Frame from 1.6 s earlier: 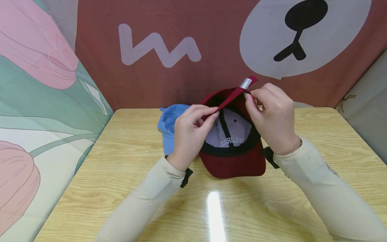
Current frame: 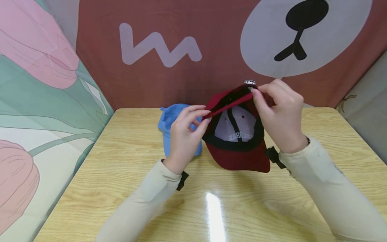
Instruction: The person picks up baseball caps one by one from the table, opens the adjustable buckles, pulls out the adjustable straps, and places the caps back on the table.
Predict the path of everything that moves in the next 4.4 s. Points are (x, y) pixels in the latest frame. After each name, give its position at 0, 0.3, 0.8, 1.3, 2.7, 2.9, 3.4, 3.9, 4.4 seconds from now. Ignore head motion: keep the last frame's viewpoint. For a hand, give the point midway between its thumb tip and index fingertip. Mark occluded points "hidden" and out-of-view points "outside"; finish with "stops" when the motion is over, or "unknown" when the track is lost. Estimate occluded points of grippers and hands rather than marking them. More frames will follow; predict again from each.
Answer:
dark red baseball cap: (236, 128) (235, 127) (233, 128) (231, 131) (216, 121) (216, 119) (216, 118) (218, 114) (219, 113)
left hand: (212, 116) (211, 115) (208, 118) (200, 116) (183, 110) (181, 112) (179, 111) (174, 113) (174, 111)
right hand: (256, 91) (254, 91) (256, 92) (256, 94) (249, 120) (255, 119) (260, 122) (261, 130) (258, 142)

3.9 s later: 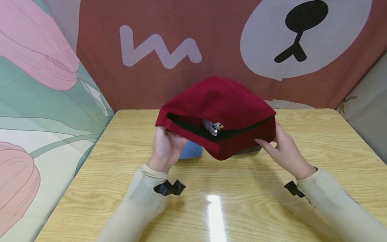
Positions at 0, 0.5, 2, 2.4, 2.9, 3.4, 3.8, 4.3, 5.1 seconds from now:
dark red baseball cap: (218, 116) (220, 114) (244, 112) (262, 112) (277, 117) (296, 119) (301, 119) (309, 119) (318, 119)
left hand: (174, 115) (174, 113) (190, 121) (187, 127) (184, 132) (182, 133) (185, 135) stops
right hand: (261, 132) (259, 144) (291, 134) (310, 137) (327, 141) (349, 140) (357, 139) (364, 135) (371, 129)

